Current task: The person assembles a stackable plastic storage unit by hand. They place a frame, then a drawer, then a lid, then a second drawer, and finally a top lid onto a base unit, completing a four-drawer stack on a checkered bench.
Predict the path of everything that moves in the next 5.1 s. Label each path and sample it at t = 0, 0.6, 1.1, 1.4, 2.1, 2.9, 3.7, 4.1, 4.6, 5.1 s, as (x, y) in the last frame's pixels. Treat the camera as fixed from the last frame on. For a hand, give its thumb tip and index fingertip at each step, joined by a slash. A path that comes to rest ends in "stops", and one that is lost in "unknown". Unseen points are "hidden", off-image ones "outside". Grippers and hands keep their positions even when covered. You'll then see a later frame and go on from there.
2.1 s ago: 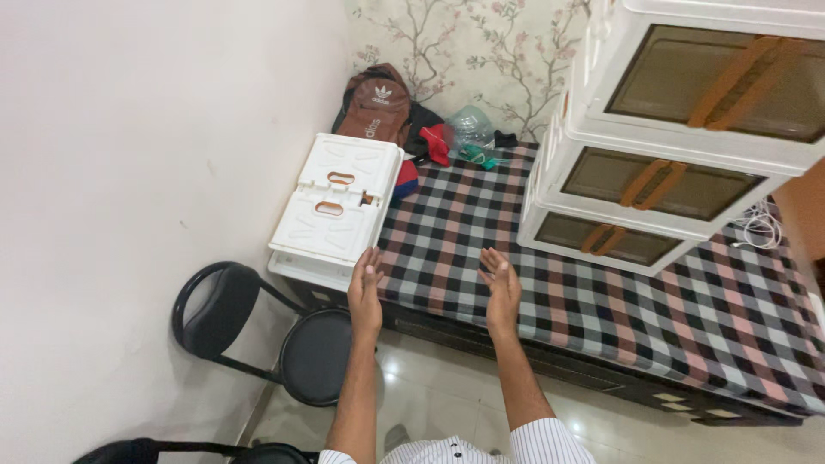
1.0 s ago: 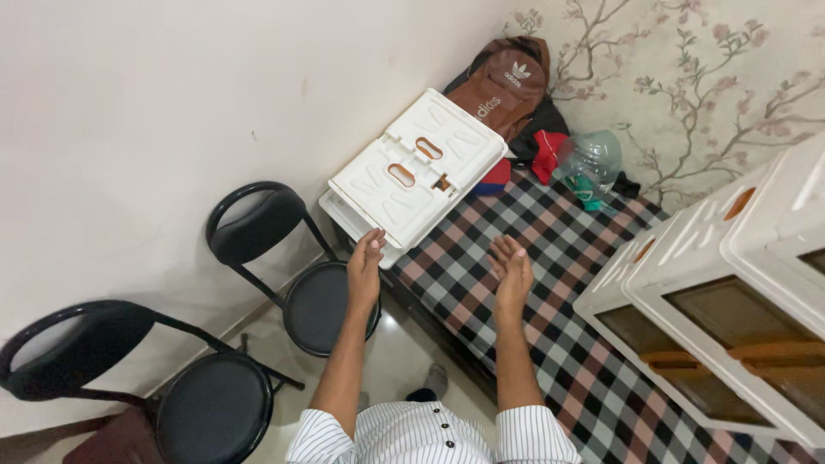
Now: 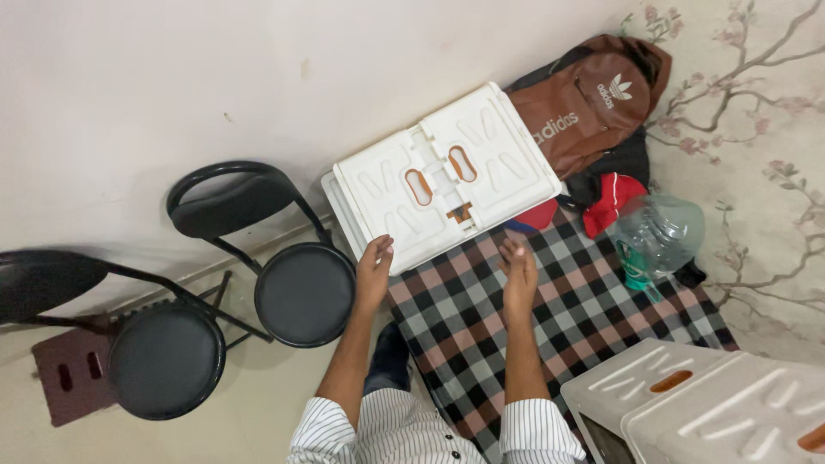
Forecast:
white folding storage box with orange handles: (445, 177) (446, 178) (435, 184) (435, 183) (456, 192) (470, 260) (464, 319) (458, 317) (477, 390) outside
left hand: (390, 250)/(388, 236) (385, 249)/(375, 242) (390, 254)/(365, 250) (391, 251)/(366, 243) (382, 244)/(361, 232) (372, 248)/(360, 219) (360, 299)/(354, 264) (331, 295)/(330, 256) (335, 346)/(344, 300) outside
right hand: (522, 249)/(514, 240) (536, 199)/(554, 184) (538, 185)/(546, 179) (539, 185)/(547, 185) (564, 222)/(571, 217) (557, 351)/(561, 343) (532, 446)/(539, 427) (512, 459)/(525, 450) outside outside

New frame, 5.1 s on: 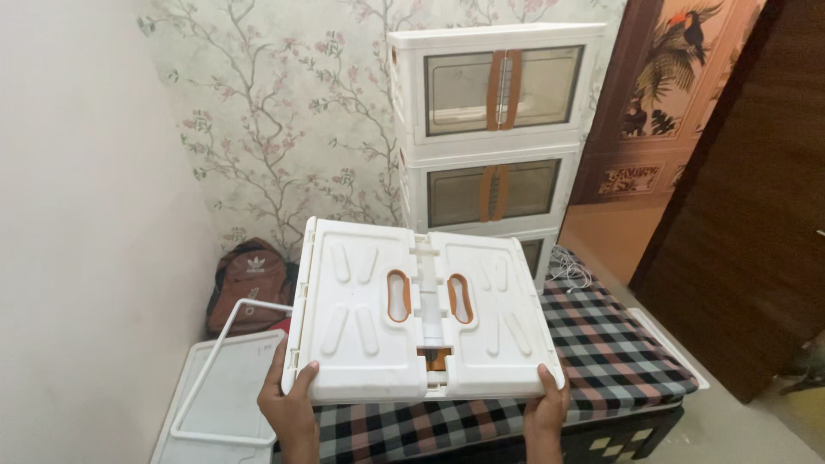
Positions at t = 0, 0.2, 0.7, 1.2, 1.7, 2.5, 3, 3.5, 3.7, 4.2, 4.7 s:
white folding storage box with orange handles: (425, 311) (460, 252) (504, 150) (505, 102) (526, 3) outside outside outside outside (528, 1) (530, 46)
left hand: (315, 366)/(288, 339) (355, 303)/(328, 276) (407, 195)/(385, 169) (413, 145)/(392, 122) (423, 58)/(401, 34) outside outside outside outside (420, 34)/(394, 18) (428, 82)/(408, 69)
right hand: (543, 366)/(549, 353) (575, 318)/(582, 306) (612, 212)/(621, 201) (612, 165)/(617, 159) (635, 71)/(654, 58) outside outside outside outside (644, 56)/(649, 40) (646, 107)/(648, 95)

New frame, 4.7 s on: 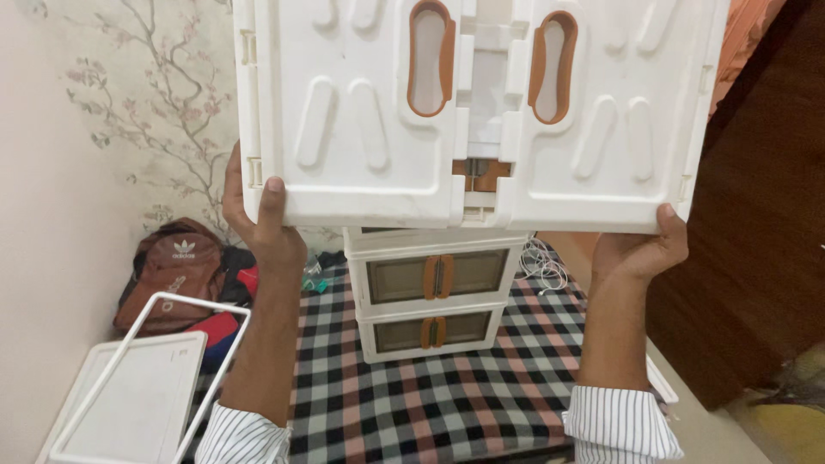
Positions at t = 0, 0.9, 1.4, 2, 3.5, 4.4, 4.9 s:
white folding storage box with orange handles: (477, 97) (411, 260) (278, 384) (253, 455) outside outside outside
left hand: (275, 180)/(255, 133) (194, 381)/(201, 332) outside outside outside outside outside
right hand: (661, 211)/(667, 169) (593, 351)/(597, 301) outside/(455, 411) outside/(394, 455) outside outside outside/(349, 445)

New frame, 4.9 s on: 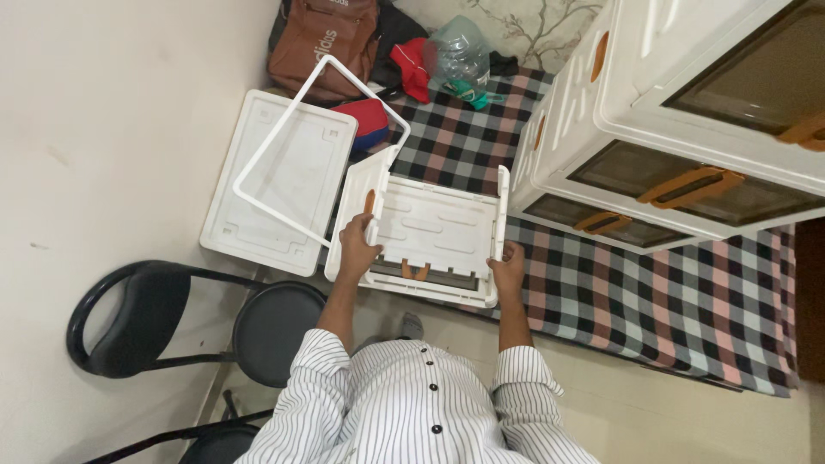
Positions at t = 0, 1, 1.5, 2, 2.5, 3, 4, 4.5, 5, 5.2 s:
white folding storage box with orange handles: (423, 232) (425, 237) (419, 244) (420, 241) (419, 232) (418, 226) (411, 220) (411, 211) (413, 200) (410, 196)
left hand: (380, 246)/(369, 215) (341, 235)/(352, 226) (369, 273)/(363, 259) (374, 262)/(359, 258) (374, 231)/(355, 242) (350, 218)/(350, 231) (327, 199)/(327, 203) (344, 145)/(345, 141) (357, 133)/(350, 116) (356, 136)/(342, 108)
right hand: (487, 256)/(506, 236) (516, 279)/(528, 262) (485, 295)/(500, 280) (476, 289)/(497, 275) (465, 268)/(473, 272) (468, 249)/(463, 255) (482, 225)/(482, 217) (486, 199)/(490, 189) (491, 185)/(505, 173) (498, 181)/(515, 171)

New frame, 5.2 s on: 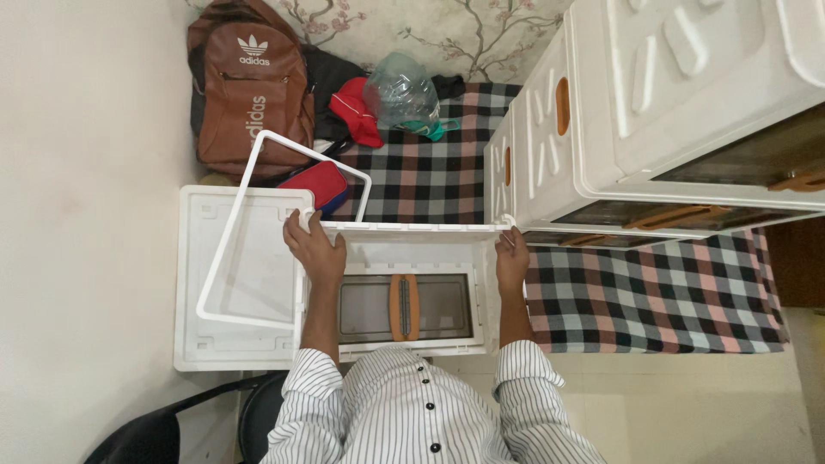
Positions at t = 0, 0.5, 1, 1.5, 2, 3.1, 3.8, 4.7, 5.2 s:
white folding storage box with orange handles: (410, 284) (410, 283) (412, 281) (411, 283) (418, 296) (455, 323) (458, 324) (479, 329) (467, 329)
left hand: (337, 236)/(314, 214) (342, 225)/(305, 211) (334, 221)/(304, 214) (325, 223)/(304, 216) (346, 231)/(325, 218) (379, 249)/(365, 241) (380, 249)/(368, 247) (397, 310)/(379, 285) (421, 325)/(420, 312)
right hand: (498, 239)/(512, 223) (504, 243)/(518, 232) (502, 229)/(520, 220) (508, 232)/(515, 248) (522, 251)/(529, 273) (558, 287)/(564, 301) (564, 293)/(571, 299) (543, 306)/(562, 286) (504, 328)/(512, 305)

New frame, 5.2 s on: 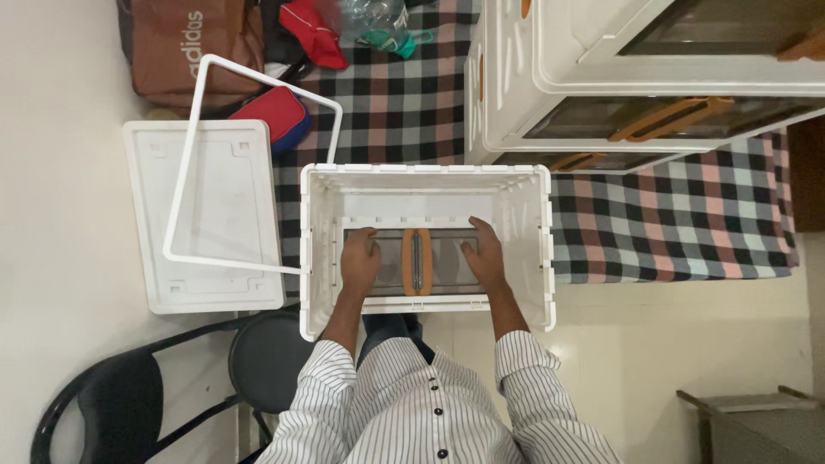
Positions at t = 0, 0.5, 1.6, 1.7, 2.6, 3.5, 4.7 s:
white folding storage box with orange handles: (424, 245) (428, 258) (424, 255) (425, 254) (435, 254) (434, 255) (446, 276)
left hand: (375, 243)/(373, 230) (411, 259)/(408, 248) (401, 256)/(396, 247) (398, 257)/(393, 246) (392, 278)/(391, 268) (392, 275)/(382, 262) (355, 351)/(352, 336)
right hand: (464, 242)/(472, 218) (428, 263)/(431, 248) (443, 262)/(444, 250) (448, 263)/(449, 253) (480, 284)/(477, 269) (448, 330)/(457, 327) (525, 343)/(539, 320)

